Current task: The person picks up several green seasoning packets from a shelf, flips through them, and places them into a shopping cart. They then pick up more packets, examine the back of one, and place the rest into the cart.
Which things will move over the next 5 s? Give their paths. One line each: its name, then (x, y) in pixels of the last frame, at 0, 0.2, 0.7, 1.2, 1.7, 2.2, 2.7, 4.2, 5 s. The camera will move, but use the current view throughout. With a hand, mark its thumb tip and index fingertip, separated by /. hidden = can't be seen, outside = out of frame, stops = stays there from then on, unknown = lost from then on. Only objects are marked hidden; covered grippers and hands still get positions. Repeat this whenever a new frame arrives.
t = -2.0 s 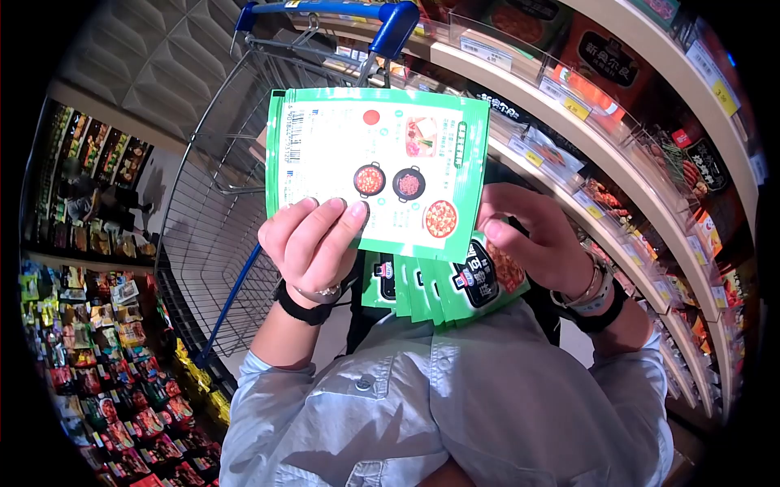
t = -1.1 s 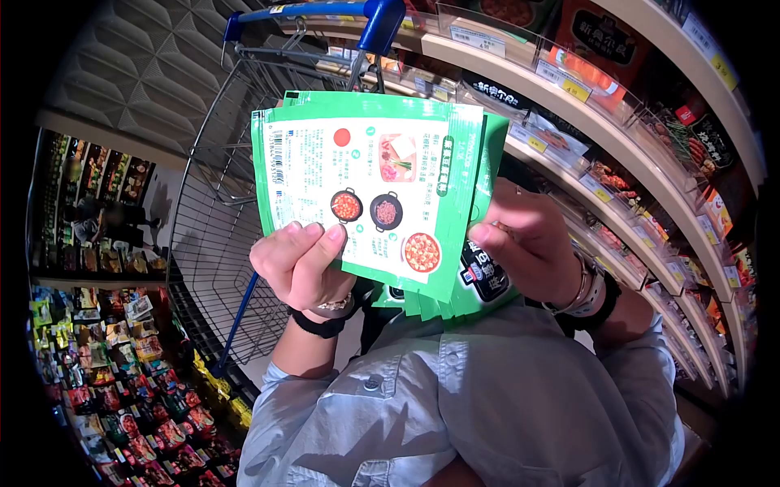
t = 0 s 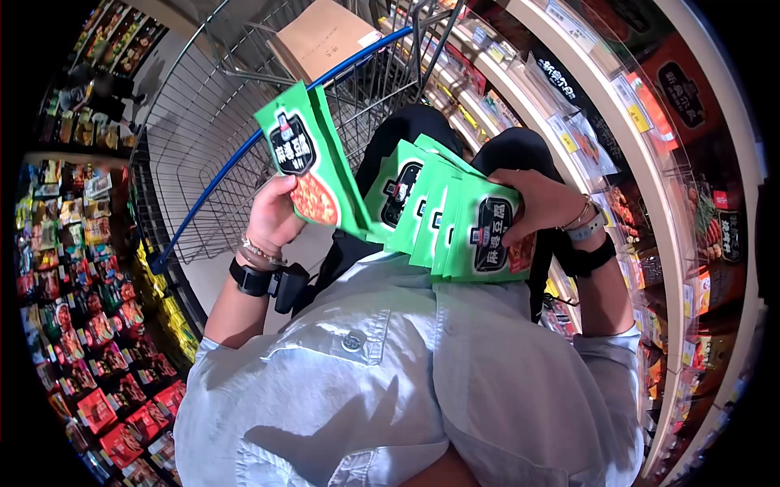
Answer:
bunch of green seasoning packets: (310, 158) (333, 185) (447, 220) (467, 228) (459, 225) (444, 228) (432, 235) hidden hidden
pile of green seasoning packets: (457, 219) (459, 220) (385, 188) (395, 186) (395, 191) (396, 175) (398, 173) (427, 265) (418, 268)
left hand: (289, 177)/(315, 158) (312, 197)/(335, 173) (424, 237)/(432, 198) (434, 246)/(400, 259) (399, 174)/(375, 173) (414, 201)/(395, 169) (412, 252)/(426, 187) (403, 215)/(396, 152) (396, 229)/(413, 194)
right hand: (508, 240)/(492, 184) (505, 238)/(489, 188) (494, 241)/(471, 202) (513, 208)/(493, 188) (487, 223)/(477, 171) (471, 224)/(451, 173) (465, 234)/(437, 191) (478, 201)/(478, 165) (475, 197)/(491, 170)

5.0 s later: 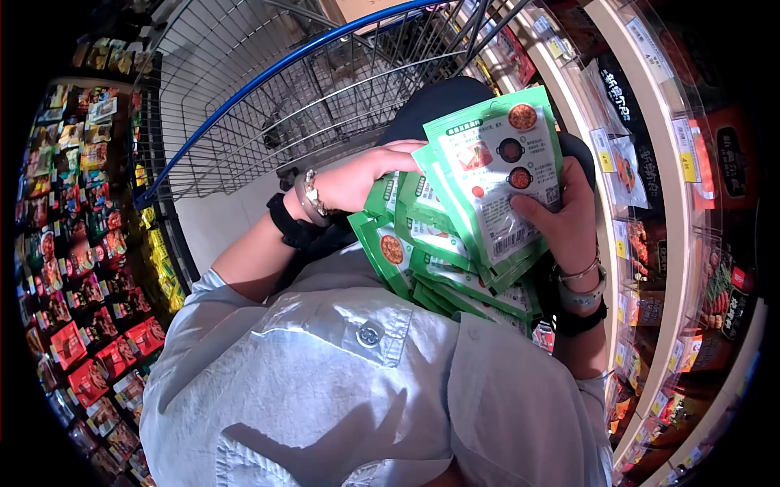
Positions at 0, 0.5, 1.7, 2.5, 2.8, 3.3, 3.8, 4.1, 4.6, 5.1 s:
bunch of green seasoning packets: (497, 177) (523, 166) (514, 160) (517, 158) (495, 181) (491, 188) (499, 190) (514, 191) (547, 177) (506, 160)
left hand: (415, 210)/(442, 174) (390, 160)/(434, 154) (457, 143)/(482, 136) (422, 146)/(430, 145) (418, 129)/(422, 128) (435, 118)/(451, 81) (441, 123)/(454, 78) (439, 125)/(446, 115) (431, 104)/(418, 109) (453, 115)/(430, 107)
right hand: (514, 196)/(537, 171) (540, 181)/(541, 156) (595, 188)/(575, 159) (552, 144)/(529, 133) (516, 150)/(494, 144) (520, 166)/(510, 153) (533, 173)/(523, 156) (547, 174)/(531, 155) (584, 163)/(562, 131) (549, 144)/(527, 115)

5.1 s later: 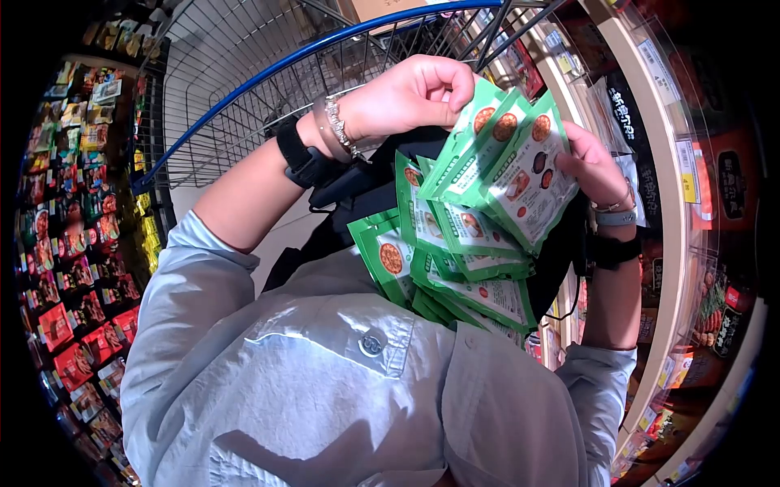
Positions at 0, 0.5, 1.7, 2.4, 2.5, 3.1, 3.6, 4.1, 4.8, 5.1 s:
bunch of green seasoning packets: (514, 170) (516, 171) (522, 182) (535, 202) (526, 198) (522, 194) (535, 207) (554, 130) (546, 115) (560, 131)
left hand: (466, 122)/(444, 111) (454, 108)/(478, 87) (438, 154)/(443, 148) (512, 117)/(533, 98) (525, 109)/(546, 91) (527, 108)/(551, 89) (525, 140)/(555, 125) (520, 153)/(561, 119) (546, 121)/(538, 84) (532, 153)/(539, 98)
right hand: (556, 157)/(536, 127) (561, 159)/(543, 131) (549, 212)/(542, 158) (575, 234)/(553, 152) (568, 241)/(546, 166) (565, 253)/(555, 193) (562, 239)/(545, 184) (590, 158)/(570, 121) (556, 139)/(563, 127) (536, 173)/(556, 134)

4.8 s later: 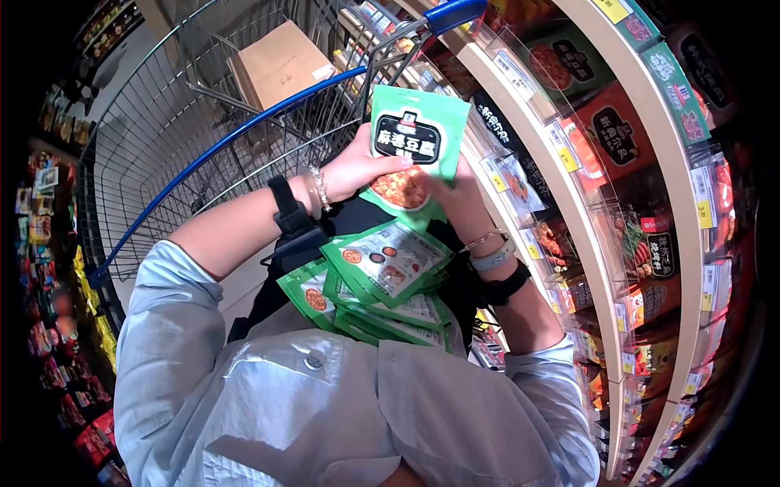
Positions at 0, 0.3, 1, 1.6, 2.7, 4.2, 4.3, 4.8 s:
bunch of green seasoning packets: (412, 152) (428, 161) (496, 105) (555, 45) (553, 51) (566, 58) stops
left hand: (412, 158)/(404, 128) (406, 186)/(409, 139) (406, 223)/(427, 180) (389, 270)/(423, 237) (383, 253)/(413, 224) (380, 247)/(406, 211) (378, 248)/(404, 217) (342, 240)/(363, 220)
right hand: (425, 168)/(432, 156) (419, 200)/(430, 163) (505, 130)/(511, 103) (546, 69)/(559, 75) (532, 52)/(532, 63) (535, 41)/(531, 31) (523, 48)/(514, 37) (394, 259)/(370, 226)

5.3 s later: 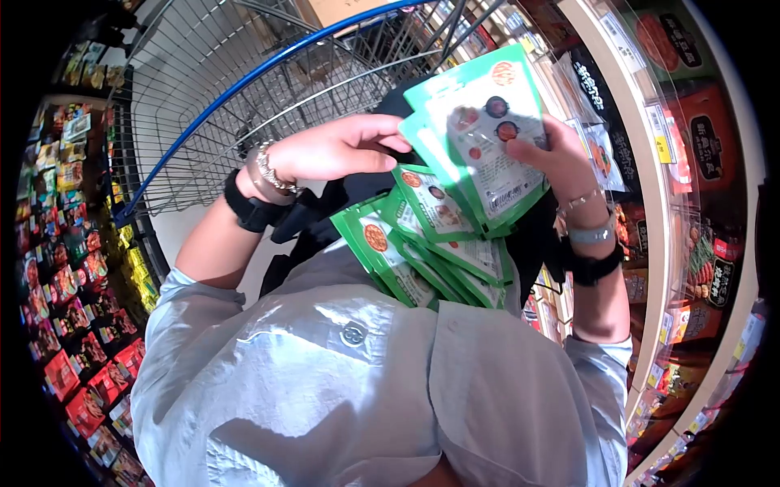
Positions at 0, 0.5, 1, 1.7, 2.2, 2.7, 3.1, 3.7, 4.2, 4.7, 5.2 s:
bunch of green seasoning packets: (485, 136) (481, 132) (484, 117) (521, 122) (487, 139) (420, 130) (421, 127) (476, 182) (476, 197) (538, 161) (493, 169)
left hand: (397, 162)/(422, 143) (419, 135)/(437, 132) (408, 110)/(429, 116) (388, 151)/(419, 138) (408, 87)/(411, 82) (393, 46)/(419, 30) (399, 50)/(431, 24) (394, 198)/(417, 198) (423, 150)/(445, 132) (415, 169)/(426, 172) (433, 118)/(411, 123)
right hand: (500, 154)/(500, 134) (497, 145)/(510, 118) (523, 130)/(531, 108) (547, 123)/(524, 101) (515, 134)/(498, 113) (470, 142)/(469, 107) (463, 139)/(466, 106) (508, 170)/(482, 162) (516, 180)/(478, 161) (573, 155)/(542, 132) (546, 185)/(521, 157)

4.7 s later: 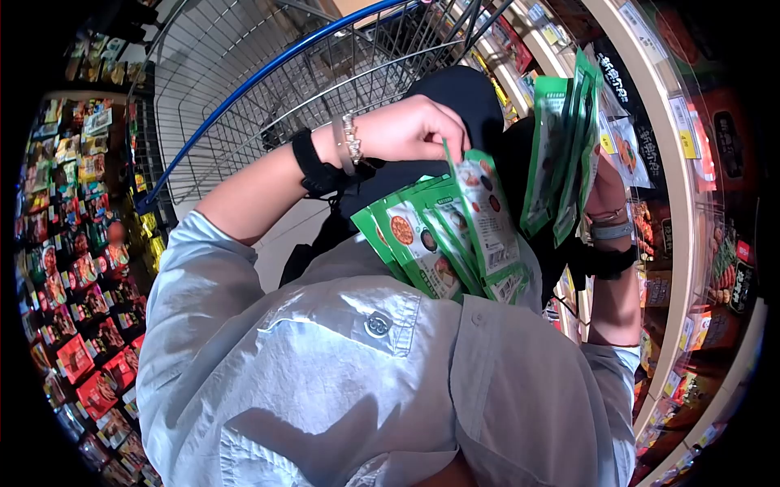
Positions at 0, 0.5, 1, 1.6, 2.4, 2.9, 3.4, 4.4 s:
bunch of green seasoning packets: (563, 152) (518, 156) (519, 153) (495, 183) (519, 193) (506, 199) (529, 219) (482, 183)
left hand: (439, 157)/(450, 160) (454, 101)/(432, 106) (458, 107)/(442, 108) (467, 123)/(481, 87) (461, 157)/(462, 152) (452, 142)/(450, 135) (419, 196)/(434, 190) (446, 152)/(459, 97)
right hand: (599, 146)/(567, 122) (572, 177)/(546, 148) (562, 171)/(548, 137) (542, 182)/(505, 153) (561, 183)/(528, 160) (557, 193)/(521, 165) (572, 199)/(539, 174) (514, 168)/(487, 149)

